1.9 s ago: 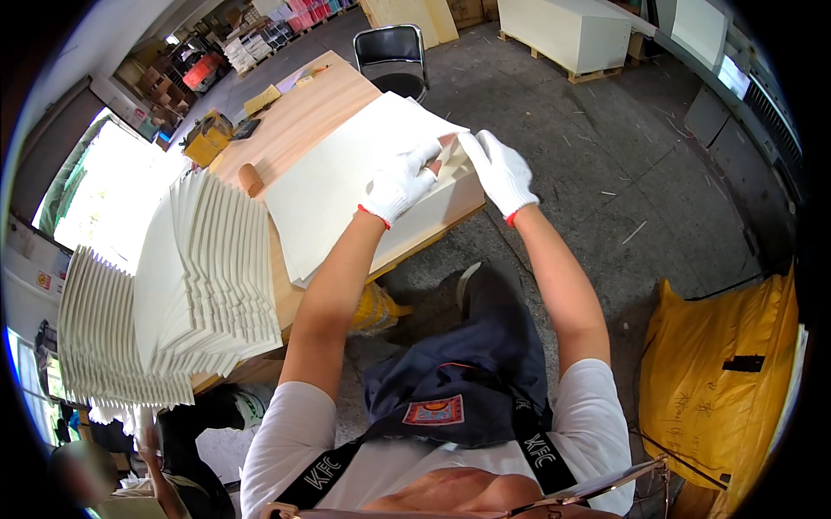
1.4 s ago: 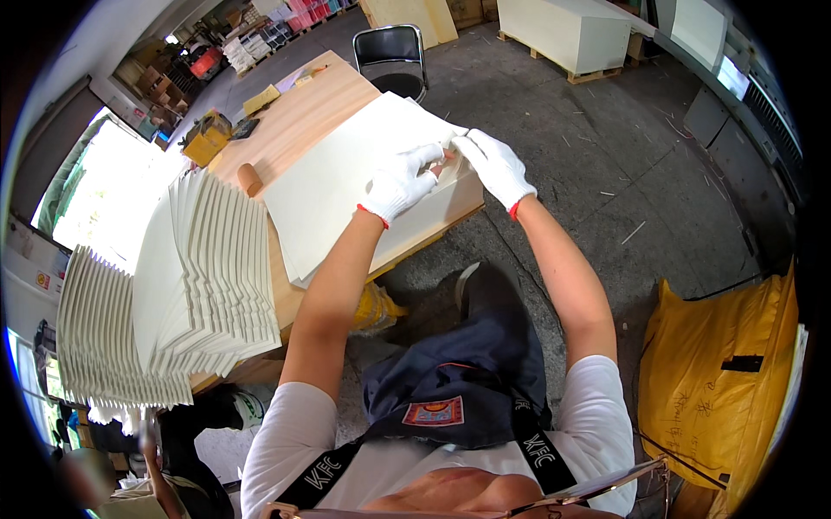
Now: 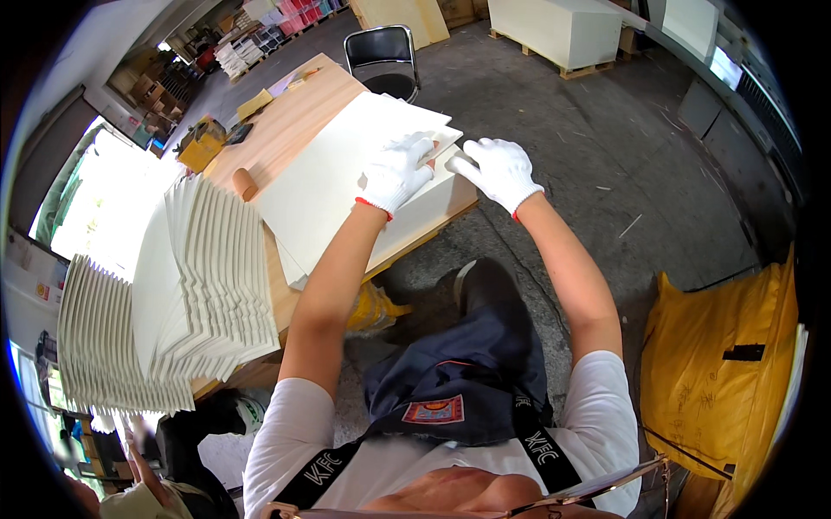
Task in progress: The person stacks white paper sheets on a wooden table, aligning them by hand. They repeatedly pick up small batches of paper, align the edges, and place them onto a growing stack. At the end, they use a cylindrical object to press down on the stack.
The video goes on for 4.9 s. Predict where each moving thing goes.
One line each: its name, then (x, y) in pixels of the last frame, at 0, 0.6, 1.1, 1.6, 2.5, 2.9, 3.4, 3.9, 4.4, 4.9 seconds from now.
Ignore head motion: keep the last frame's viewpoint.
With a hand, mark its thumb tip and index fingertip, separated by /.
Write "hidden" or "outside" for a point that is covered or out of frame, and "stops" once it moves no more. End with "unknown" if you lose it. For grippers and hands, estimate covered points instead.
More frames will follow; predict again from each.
left hand: (430, 162)/(433, 146) (436, 171)/(436, 150) (435, 168)/(437, 152) (432, 165)/(436, 151) (430, 162)/(440, 157) (438, 173)/(442, 156) (437, 179)/(448, 156) (430, 165)/(433, 148) (437, 174)/(440, 156) (437, 173)/(438, 155)
right hand: (454, 164)/(474, 156) (457, 134)/(458, 143) (456, 136)/(456, 141) (458, 135)/(459, 141) (462, 158)/(475, 155) (459, 139)/(465, 156) (462, 137)/(474, 152) (453, 163)/(472, 156) (458, 136)/(460, 146) (457, 139)/(458, 142)

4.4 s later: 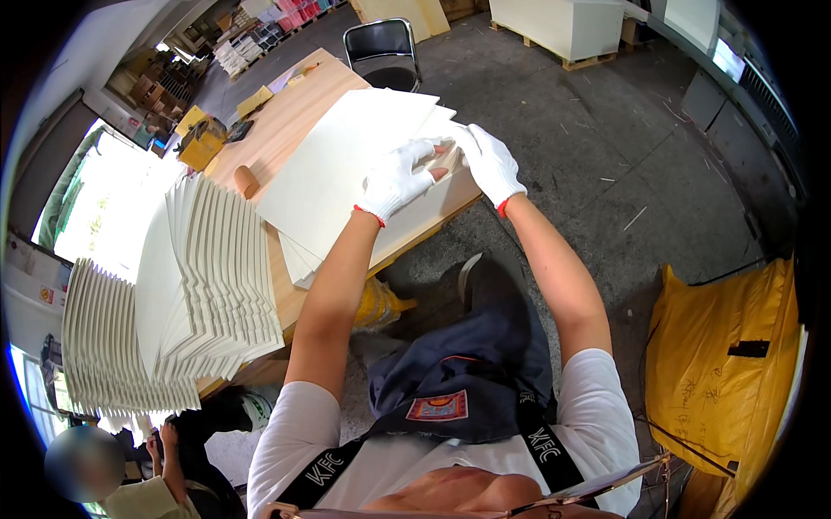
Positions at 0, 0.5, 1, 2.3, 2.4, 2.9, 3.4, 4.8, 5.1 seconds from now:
fanned batch of white paper sheets: (344, 167) (343, 168) (343, 168) (344, 169) (345, 167) (344, 169) (348, 165) (213, 241) (102, 256)
left hand: (438, 168)/(441, 150) (438, 168)/(439, 149) (436, 165)/(439, 149) (434, 167)/(444, 156) (436, 166)/(446, 154) (441, 171)/(444, 152) (435, 164)/(447, 144) (206, 359)/(198, 343) (113, 330)/(108, 320)
right hand: (459, 130)/(461, 139) (458, 132)/(458, 136) (460, 131)/(461, 138) (454, 139)/(464, 144) (461, 134)/(463, 147) (462, 134)/(466, 151) (476, 120)/(473, 128) (314, 205)/(307, 192) (133, 271)/(148, 264)

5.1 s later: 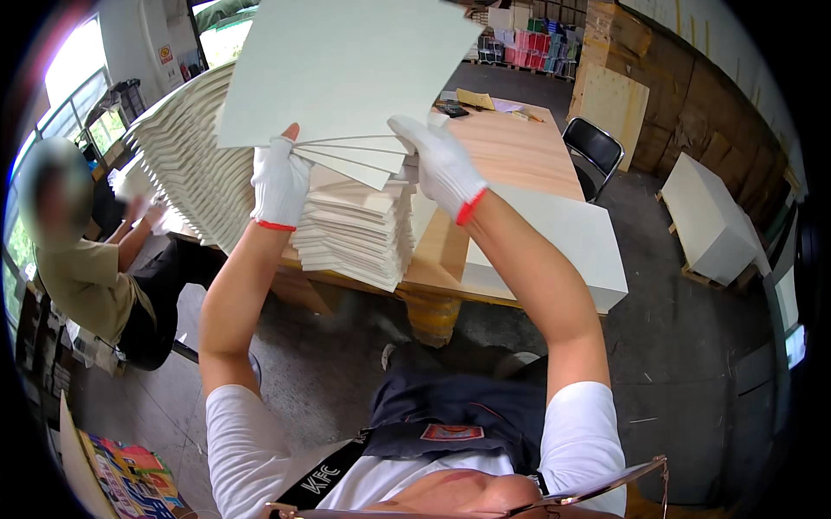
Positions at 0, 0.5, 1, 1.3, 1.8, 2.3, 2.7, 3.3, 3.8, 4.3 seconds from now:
fanned batch of white paper sheets: (348, 75) (356, 138) stops
left hand: (289, 130)/(287, 118) (308, 162)/(312, 163) (269, 234)/(255, 214) (505, 324)/(519, 289) (437, 236)/(447, 227) (444, 268)/(428, 244) (417, 370)/(407, 364) (384, 434)/(377, 432) (515, 360)/(524, 351) (593, 254)/(598, 252)
right hand: (396, 122)/(391, 129) (392, 137)/(391, 152) (443, 224)/(428, 235) (571, 324)/(560, 327) (641, 288)/(628, 275) (622, 295)/(621, 293) (563, 399)/(566, 408) (506, 487)/(517, 494) (556, 437)/(551, 448) (633, 280)/(628, 289)

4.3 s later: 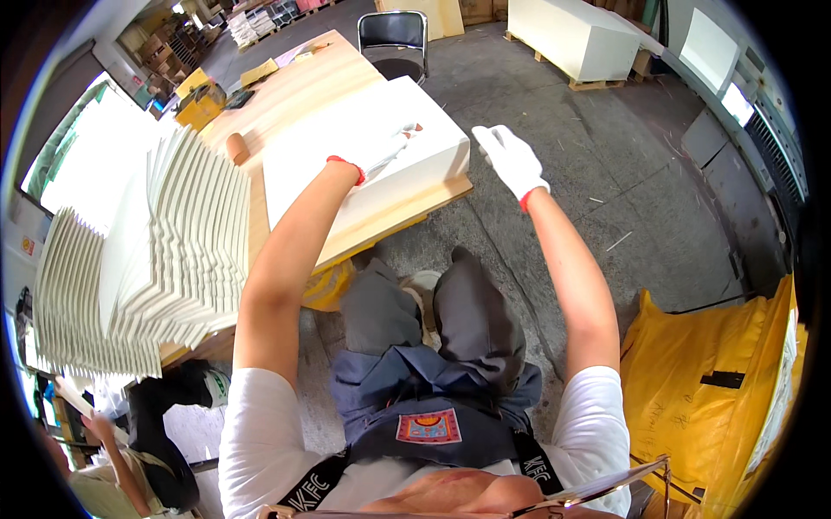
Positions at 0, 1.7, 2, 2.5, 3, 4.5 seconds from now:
left hand: (407, 140)/(415, 132) (420, 138)/(424, 118) (421, 147)/(425, 131) (420, 134)/(425, 123) (427, 150)/(424, 132) (428, 150)/(444, 129)
right hand: (477, 132)/(485, 144) (451, 111)/(450, 123) (451, 118)/(451, 118) (450, 113)/(451, 124) (451, 117)/(451, 120) (456, 140)/(472, 143)

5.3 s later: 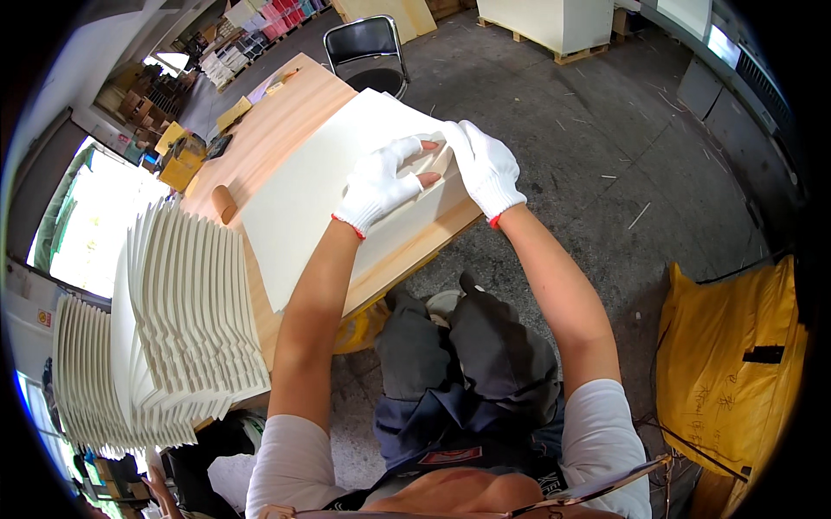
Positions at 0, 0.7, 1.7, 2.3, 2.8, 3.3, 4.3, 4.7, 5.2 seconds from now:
right hand: (451, 129)/(454, 141) (450, 132)/(454, 142) (453, 131)/(456, 141) (450, 133)/(460, 144) (449, 147)/(467, 146) (453, 132)/(464, 156) (431, 215)/(434, 174) (433, 213)/(435, 169) (451, 162)/(475, 158)

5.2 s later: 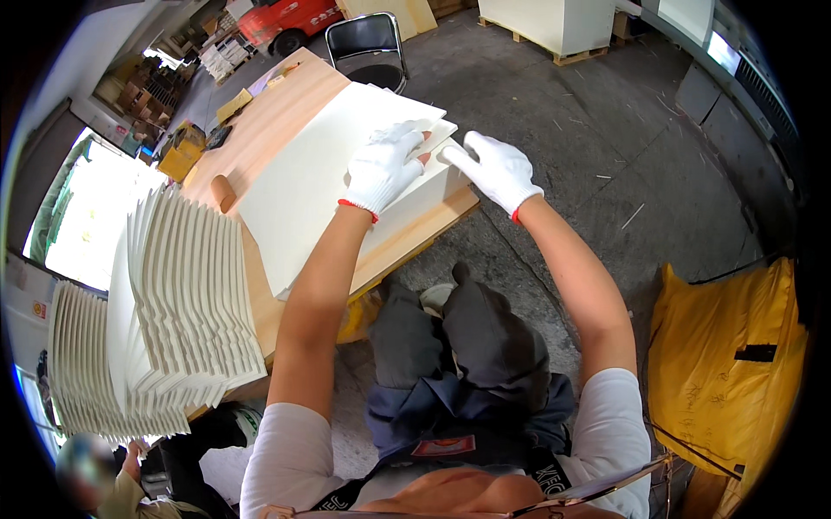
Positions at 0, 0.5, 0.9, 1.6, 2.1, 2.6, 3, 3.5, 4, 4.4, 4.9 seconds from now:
left hand: (423, 157)/(424, 136) (416, 155)/(424, 134) (427, 166)/(426, 138) (429, 166)/(428, 146) (420, 152)/(429, 138) (429, 165)/(429, 143) (421, 153)/(433, 141) (431, 172)/(438, 145) (429, 167)/(431, 147) (427, 154)/(429, 133) (428, 155)/(428, 133)
right hand: (449, 153)/(472, 151) (441, 120)/(450, 138) (449, 125)/(451, 136) (449, 127)/(453, 134) (450, 127)/(455, 134) (450, 127)/(456, 135) (450, 125)/(458, 138) (453, 125)/(457, 139) (452, 148)/(457, 145) (446, 150)/(458, 143) (439, 149)/(463, 138)

